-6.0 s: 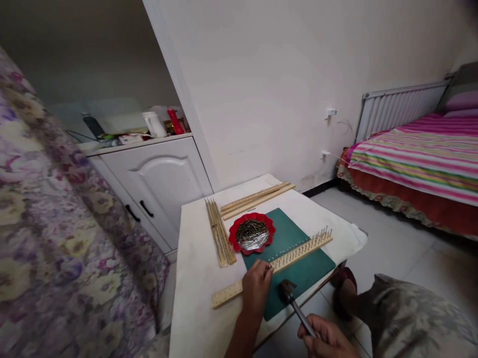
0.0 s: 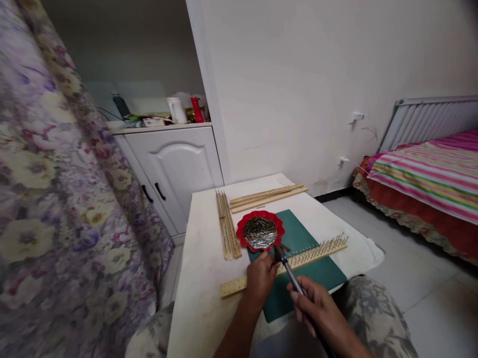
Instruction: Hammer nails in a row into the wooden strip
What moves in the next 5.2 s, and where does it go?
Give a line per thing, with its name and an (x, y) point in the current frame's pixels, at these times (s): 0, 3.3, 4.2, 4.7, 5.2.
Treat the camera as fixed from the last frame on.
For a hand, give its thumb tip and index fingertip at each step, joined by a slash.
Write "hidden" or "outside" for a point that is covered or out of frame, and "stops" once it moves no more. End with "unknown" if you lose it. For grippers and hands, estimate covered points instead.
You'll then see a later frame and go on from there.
claw hammer: (292, 276) (298, 316) (300, 318) (300, 316) (302, 291)
left hand: (276, 265)/(278, 264) (269, 273)/(272, 277) (271, 273)/(273, 279) (278, 269)/(279, 274) (278, 269)/(280, 273)
right hand: (290, 290)/(290, 292) (304, 343)/(300, 347) (305, 345)/(304, 349) (303, 344)/(301, 346) (302, 309)/(299, 311)

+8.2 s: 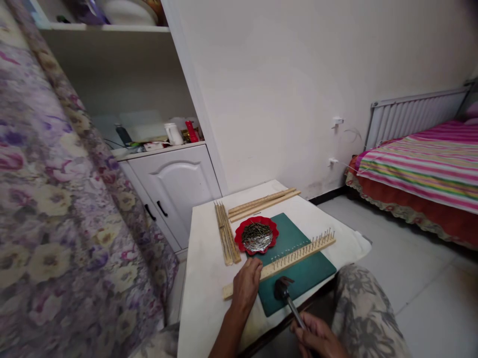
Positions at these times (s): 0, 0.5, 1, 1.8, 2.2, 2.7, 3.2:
claw hammer: (293, 307) (297, 306) (295, 305) (295, 303) (294, 302) (290, 300) (279, 270)
right hand: (295, 326)/(294, 334) (299, 321)/(295, 329) (295, 320)/(294, 330) (294, 317)/(296, 331) (295, 317)/(296, 329) (291, 317)/(294, 326) (276, 280)/(277, 285)

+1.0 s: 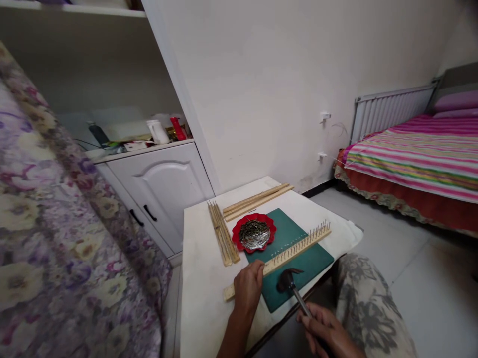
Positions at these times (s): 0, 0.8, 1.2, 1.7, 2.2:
claw hammer: (300, 299) (299, 297) (299, 296) (295, 295) (282, 266)
left hand: (262, 267)/(265, 269) (265, 262)/(267, 267) (266, 261)/(268, 264) stops
right hand: (301, 314)/(300, 324) (301, 311)/(302, 324) (301, 311)/(302, 323) (298, 312)/(301, 319) (280, 276)/(281, 281)

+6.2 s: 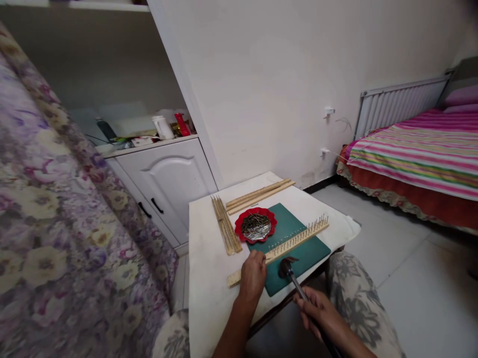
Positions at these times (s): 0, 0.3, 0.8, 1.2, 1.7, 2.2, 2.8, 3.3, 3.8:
claw hammer: (297, 285) (298, 286) (296, 284) (288, 266) (283, 267) (291, 267) (298, 287) (305, 281) (305, 279)
left hand: (262, 261)/(266, 264) (264, 258)/(269, 261) (271, 255)/(273, 258) (270, 255)/(273, 258) (269, 256)/(271, 260) (271, 257)/(273, 258) (264, 261)/(267, 260) (252, 241)/(255, 240) (258, 237)/(259, 237)
right hand: (296, 297)/(298, 305) (297, 298)/(297, 305) (296, 298)/(298, 305) (284, 274)/(285, 277) (280, 273)/(282, 278) (288, 279)/(289, 282) (298, 296)/(299, 302) (309, 289)/(305, 297) (310, 289)/(307, 297)

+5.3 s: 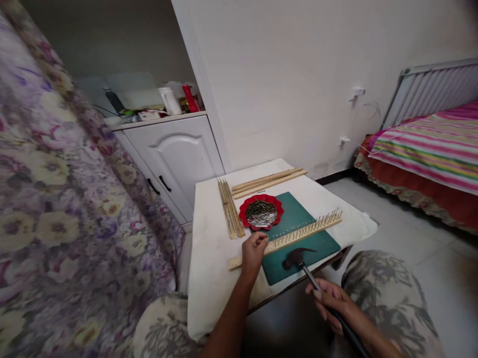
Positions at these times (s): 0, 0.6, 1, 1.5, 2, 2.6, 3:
claw hammer: (313, 280) (312, 278) (303, 267) (286, 256) (291, 251) (310, 252) (297, 276)
left hand: (268, 239)/(269, 240) (269, 242)/(272, 243) (270, 243)/(272, 243) (269, 244)/(271, 247) (271, 244)/(273, 245) (270, 253)/(271, 246) (265, 243)/(266, 239)
right hand: (314, 289)/(309, 293) (314, 289)/(310, 294) (302, 281)/(299, 280) (281, 262)/(281, 262) (288, 258)/(286, 257) (312, 262)/(306, 264) (300, 293)/(300, 296)

